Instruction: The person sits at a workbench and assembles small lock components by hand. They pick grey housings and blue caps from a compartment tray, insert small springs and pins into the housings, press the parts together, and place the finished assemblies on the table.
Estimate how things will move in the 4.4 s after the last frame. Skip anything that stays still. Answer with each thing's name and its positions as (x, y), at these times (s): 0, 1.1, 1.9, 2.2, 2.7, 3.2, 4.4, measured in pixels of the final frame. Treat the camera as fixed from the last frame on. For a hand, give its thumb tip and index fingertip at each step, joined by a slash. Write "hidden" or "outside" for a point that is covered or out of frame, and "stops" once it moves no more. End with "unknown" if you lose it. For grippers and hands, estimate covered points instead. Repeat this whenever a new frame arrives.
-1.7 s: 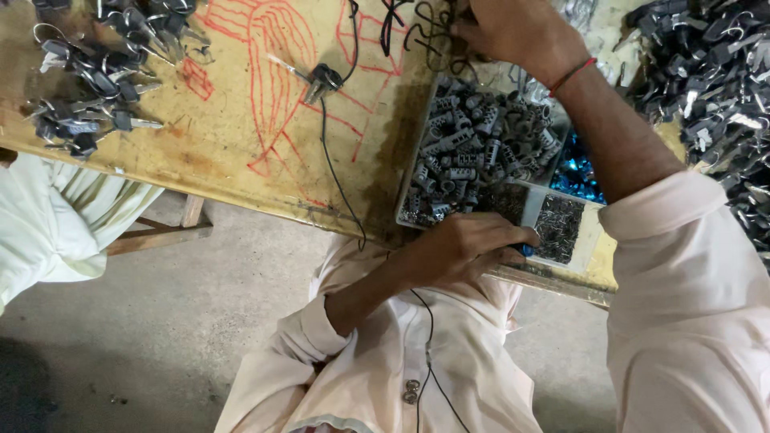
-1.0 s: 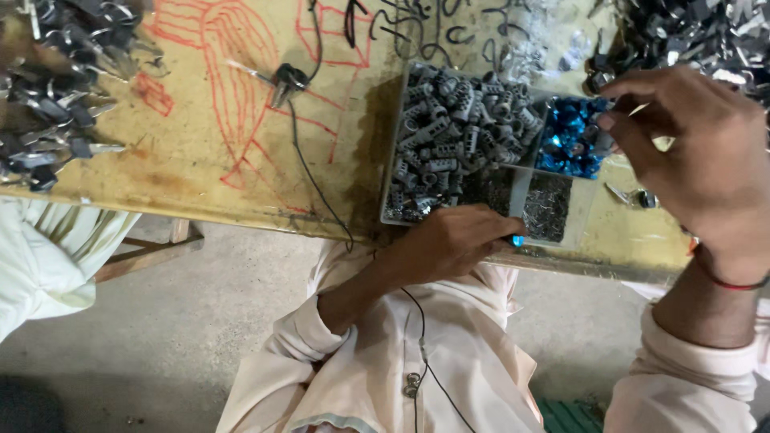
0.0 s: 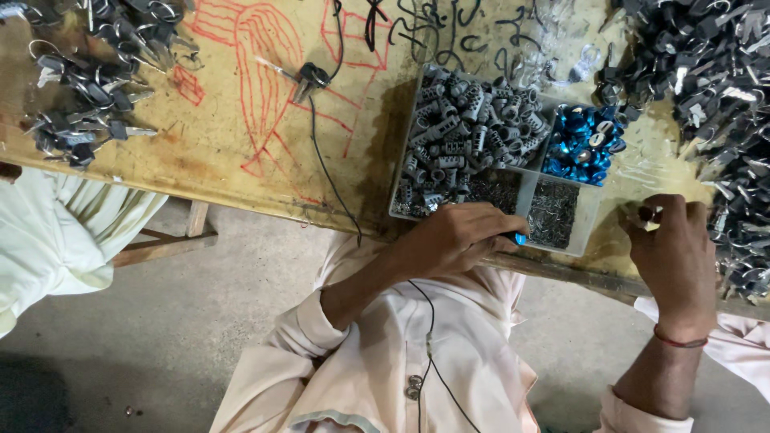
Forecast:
pair of black-headed keys on a ring: (647, 214) (663, 226) (677, 219) (558, 254) (528, 271) (629, 200) (623, 209)
grey lock cylinder with blue cap: (517, 238) (517, 238) (521, 242) (522, 242) (582, 212) (638, 184) (632, 187)
left hand: (507, 249)/(522, 228) (506, 248)/(521, 228) (512, 254)/(527, 232) (499, 253)/(527, 227) (511, 275)/(522, 257) (446, 223)/(447, 213) (448, 225)/(451, 208)
right hand: (628, 220)/(654, 211) (652, 239)/(686, 237) (668, 229)/(675, 228) (575, 253)/(566, 244) (539, 275)/(534, 239) (622, 227)/(657, 190) (491, 221)/(498, 203)

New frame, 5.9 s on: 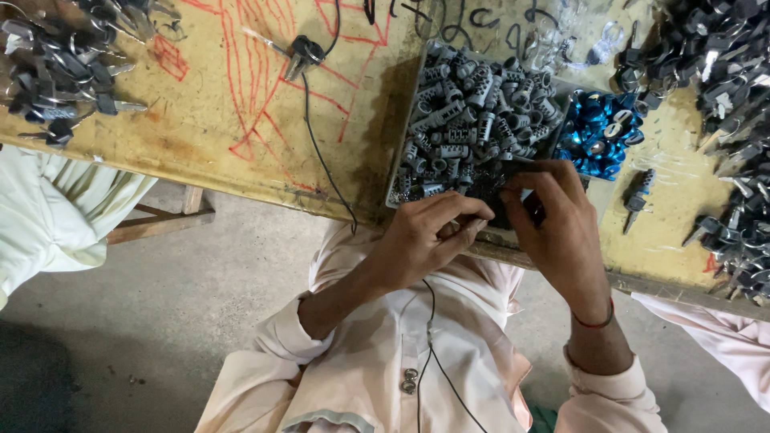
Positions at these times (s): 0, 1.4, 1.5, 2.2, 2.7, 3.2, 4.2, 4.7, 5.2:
left hand: (482, 227)/(486, 213) (498, 216)/(510, 202) (498, 218)/(508, 203) (495, 214)/(503, 200) (495, 213)/(505, 201) (503, 220)/(505, 203) (498, 220)/(502, 209) (502, 217)/(509, 210) (500, 224)/(506, 214)
right hand: (510, 198)/(514, 186) (522, 211)/(508, 206) (520, 211)/(511, 206) (521, 206)/(520, 203) (518, 210)/(519, 202) (519, 218)/(526, 207) (560, 217)/(568, 208) (512, 229)/(524, 219) (519, 226)/(522, 219)

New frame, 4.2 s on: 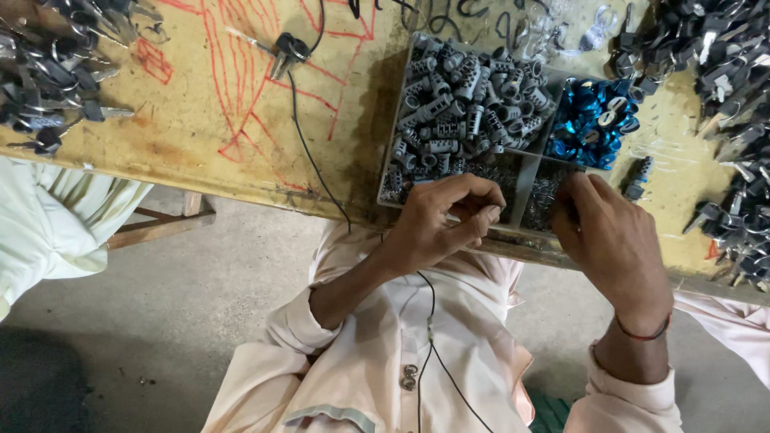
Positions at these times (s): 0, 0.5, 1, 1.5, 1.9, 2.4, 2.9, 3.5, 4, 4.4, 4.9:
left hand: (495, 213)/(499, 202) (498, 210)/(506, 203) (496, 217)/(503, 207) (492, 213)/(497, 201) (489, 211)/(496, 198) (493, 213)/(500, 200) (494, 212)/(501, 202) (494, 215)/(505, 204) (497, 220)/(505, 214) (496, 234)/(507, 227) (495, 221)/(504, 220)
right hand: (558, 208)/(567, 198) (509, 221)/(521, 211) (516, 219)/(519, 211) (510, 213)/(519, 206) (507, 211)/(517, 205) (508, 212)/(517, 206) (510, 211)/(520, 207) (515, 214)/(526, 214) (520, 218)/(530, 213) (514, 231)/(523, 223) (595, 134)/(594, 121)

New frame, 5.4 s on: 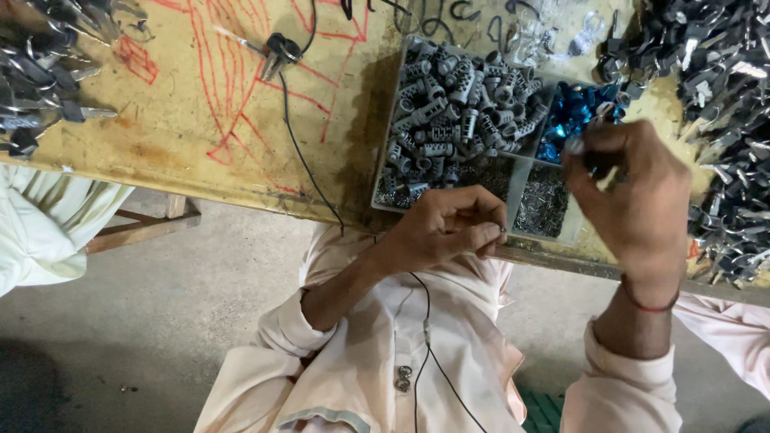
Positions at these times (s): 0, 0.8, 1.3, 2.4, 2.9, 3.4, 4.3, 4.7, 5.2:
pair of black-headed keys on a ring: (619, 194) (619, 194) (619, 194) (619, 194) (619, 194) (619, 194) (647, 232) (520, 236) (518, 241)
grey lock cylinder with blue cap: (629, 171) (629, 171) (629, 171) (629, 171) (629, 171) (629, 171) (636, 215) hidden hidden
small grey lock housing: (575, 147) (507, 215) (485, 225) (508, 228) (500, 232) (492, 237) (494, 243) (495, 245) (529, 267)
shiny blue cap: hidden hidden hidden (523, 225) (501, 242) (505, 234) (521, 239) (506, 243) (500, 236)
left hand: (494, 233)/(502, 228) (484, 233)/(489, 229) (478, 224)/(470, 220) (481, 252)/(507, 235) (487, 263)/(516, 239) (499, 241)/(506, 222) (509, 254)/(524, 229) (496, 249)/(502, 224) (495, 249)/(495, 221)
right hand: (560, 160)/(583, 144) (505, 223)/(504, 200) (506, 226)/(495, 212) (541, 223)/(533, 207) (514, 245)/(517, 219) (617, 206)/(643, 192) (623, 227)/(644, 224) (524, 239)/(540, 231) (491, 256)/(520, 213)

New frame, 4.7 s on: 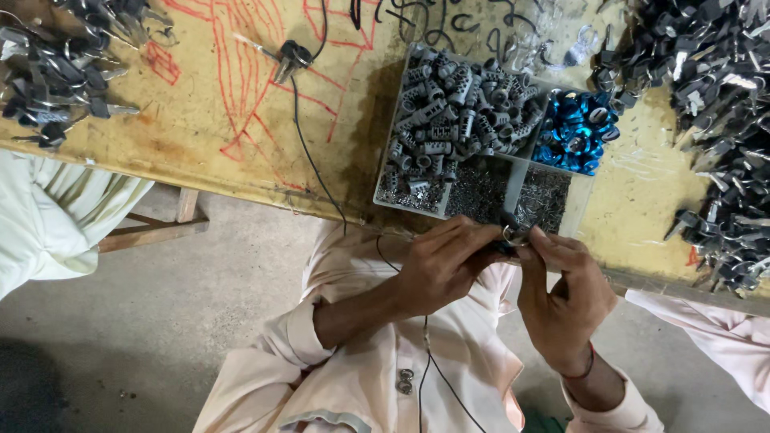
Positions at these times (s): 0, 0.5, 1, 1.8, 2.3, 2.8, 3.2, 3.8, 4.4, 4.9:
pair of black-headed keys on a ring: (517, 237) (516, 241) (530, 293) hidden hidden hidden hidden hidden hidden hidden
small grey lock housing: (494, 248) (526, 268) (569, 295) hidden hidden hidden hidden hidden hidden hidden
shiny blue cap: (505, 247) (499, 239) (565, 280) hidden hidden hidden hidden hidden hidden hidden
left hand: (495, 252)/(501, 226) (494, 253)/(495, 226) (487, 267)/(472, 273) (433, 211)/(445, 187) (457, 212)/(459, 201) (487, 219)/(499, 208) (490, 230)/(492, 223) (489, 225)/(494, 218) (492, 226)/(493, 217) (492, 233)/(501, 227)
right hand: (523, 243)/(539, 235) (491, 259)/(518, 215) (557, 310)/(536, 246) (497, 205)/(504, 194) (490, 207)/(496, 195) (505, 223)/(498, 220) (506, 229)/(521, 203) (540, 220)/(550, 211) (557, 202)/(563, 198) (512, 238)/(519, 231)

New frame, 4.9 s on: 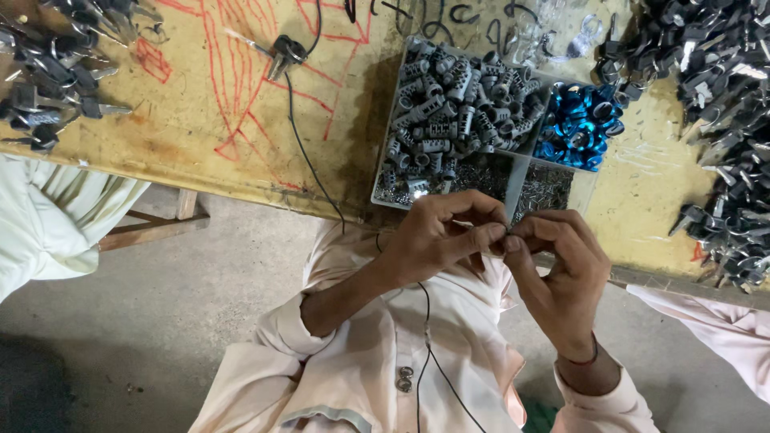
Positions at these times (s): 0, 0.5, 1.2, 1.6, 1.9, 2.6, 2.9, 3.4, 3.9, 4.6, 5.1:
small grey lock housing: hidden hidden hidden hidden (543, 124) (507, 229) (502, 234) (503, 235) (512, 237) (506, 217) (504, 221)
left hand: (493, 230)/(502, 224) (494, 234)/(504, 226) (484, 246)/(491, 237) (476, 228)/(481, 224) (480, 234)/(485, 232) (494, 237)/(487, 233) (492, 236)/(483, 234) (493, 236)/(481, 235) (502, 248)/(508, 228) (497, 229)/(501, 218) (496, 231)/(502, 217)
right hand: (513, 235)/(521, 227) (510, 239)/(520, 230) (501, 243)/(507, 240) (559, 118)/(556, 102) (546, 128)/(562, 112) (521, 225)/(513, 212) (527, 235)/(513, 219) (525, 230)/(514, 220) (515, 247)/(524, 219) (555, 148)/(567, 146) (562, 151)/(570, 154)

